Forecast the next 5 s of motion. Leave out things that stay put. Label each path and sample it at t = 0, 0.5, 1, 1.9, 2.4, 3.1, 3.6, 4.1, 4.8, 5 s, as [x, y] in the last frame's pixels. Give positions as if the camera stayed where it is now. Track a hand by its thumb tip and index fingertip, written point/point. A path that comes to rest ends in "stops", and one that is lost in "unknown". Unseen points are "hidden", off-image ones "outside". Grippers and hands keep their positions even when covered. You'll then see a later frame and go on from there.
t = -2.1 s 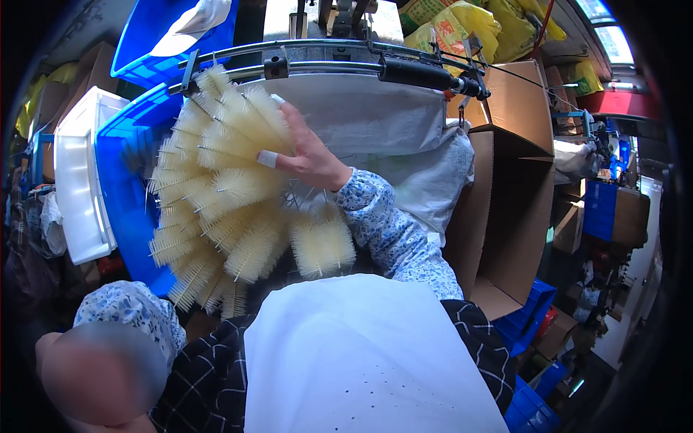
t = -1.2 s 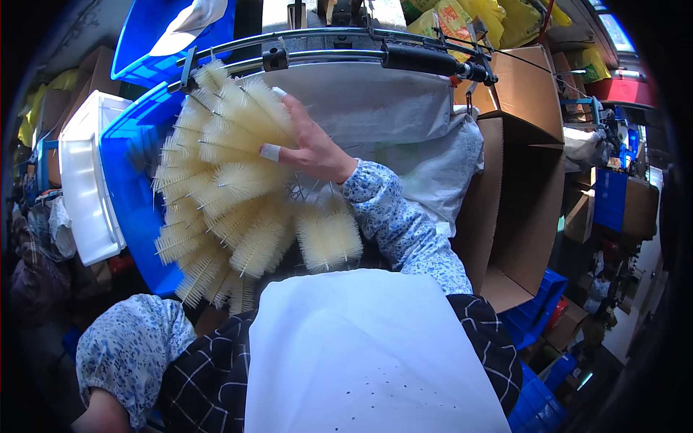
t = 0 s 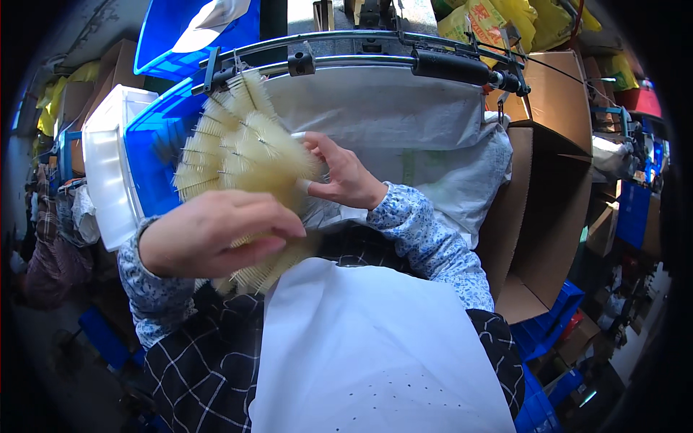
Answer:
cream bottle brush: [279, 149] [297, 147] [450, 40] [412, 11] [403, 4] [417, 5] [391, 2] outside [405, 3] [426, 6]
cream bottle brush: hidden hidden [280, 160] [292, 150] [292, 151] [291, 146] [275, 147] [294, 135] [257, 128] [279, 116]
left hand: [268, 258]/[295, 227] [280, 167]/[285, 113] [277, 152]/[269, 125] [277, 157]/[296, 138] [285, 157]/[304, 138] [281, 158]/[298, 139] [255, 159]/[264, 140] [263, 148]/[272, 127] [222, 152]/[215, 130] [234, 132]/[224, 94]
right hand: [303, 187]/[300, 140] [308, 169]/[305, 138] [455, 59]/[462, 43] [429, 20]/[423, 9] [426, 7]/outside [453, 27]/[464, 11] [433, 22]/[438, 8] [399, 14]/[405, 1] [446, 23]/[449, 10] [478, 12]/[477, 4]

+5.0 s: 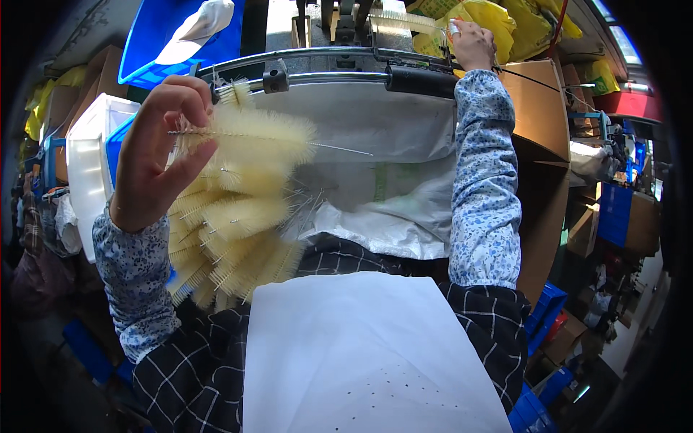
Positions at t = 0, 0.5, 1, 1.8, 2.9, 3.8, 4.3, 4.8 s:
cream bottle brush: [251, 135] [352, 148] [387, 29] [379, 19] [366, 18] [384, 20] [423, 33] hidden
cream bottle brush: [247, 176] [253, 173] [256, 170] [255, 163] [207, 146] [221, 140] [255, 137] [344, 86]
left hand: [210, 149]/[201, 114] [323, 148]/[336, 123] [249, 180]/[260, 140] [240, 174]/[253, 150] [169, 159]/[168, 115] [189, 155]/[195, 108] [220, 138]/[228, 94] [276, 157]/[286, 92]
right hand: [455, 28]/[454, 20] [436, 129]/[420, 95] [410, 39]/[399, 24] [395, 24]/[377, 12] [401, 37]/[406, 23] [418, 39]/[424, 27] [485, 60]/[480, 52] [347, 113]/[340, 87]

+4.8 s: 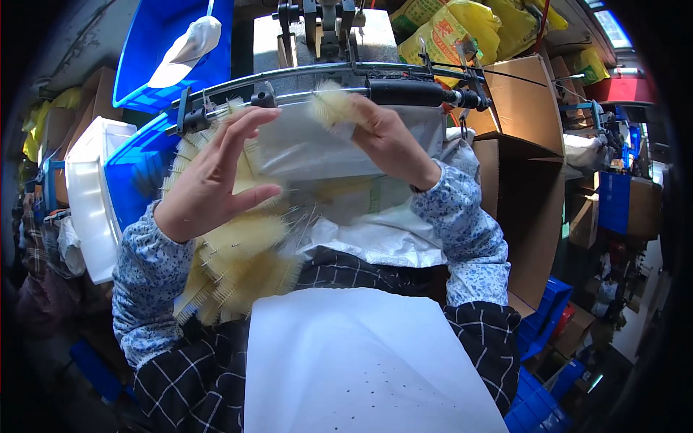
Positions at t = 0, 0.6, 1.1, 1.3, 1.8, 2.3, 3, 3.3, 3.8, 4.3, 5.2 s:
cream bottle brush: [334, 106] [361, 35] [360, 35] [361, 34] [368, 33] [383, 35] [352, 32] [310, 34] [358, 32] [406, 38] hidden
cream bottle brush: [244, 193] [247, 189] [240, 178] [244, 179] [243, 187] [250, 186] [239, 188] [247, 186] [236, 185] [246, 180] [372, 39]
left hand: [270, 180]/[276, 119] [219, 197]/[225, 177] [208, 189]/[211, 165] [206, 190]/[214, 165] [210, 199]/[214, 173] [218, 196]/[225, 171] [210, 199]/[217, 175] [217, 198]/[225, 172] [204, 199]/[209, 172] [208, 182]/[216, 151] [247, 255]/[255, 226]
right hand: [338, 133]/[330, 107] [380, 44]/[371, 34] [378, 41]/[368, 33] [380, 38]/[367, 32] [388, 36]/[370, 27] [418, 53]/[425, 37] [389, 50]/[395, 33] [351, 48]/[358, 34] [400, 50]/[403, 36] [458, 52]/[456, 46] [400, 51]/[393, 38]

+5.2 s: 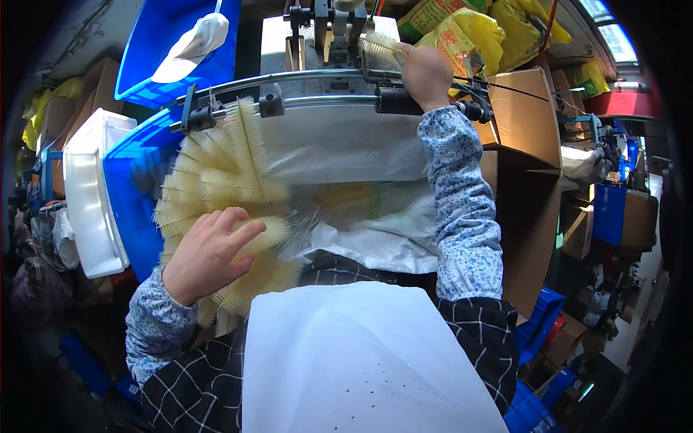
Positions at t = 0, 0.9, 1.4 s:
cream bottle brush: [251, 235] [227, 230] [231, 232]
left hand: [250, 257]/[259, 228] [221, 248]/[221, 210] [221, 253]/[215, 203]
right hand: [406, 60]/[400, 46] [407, 46]/[394, 33] [419, 61]/[427, 47]

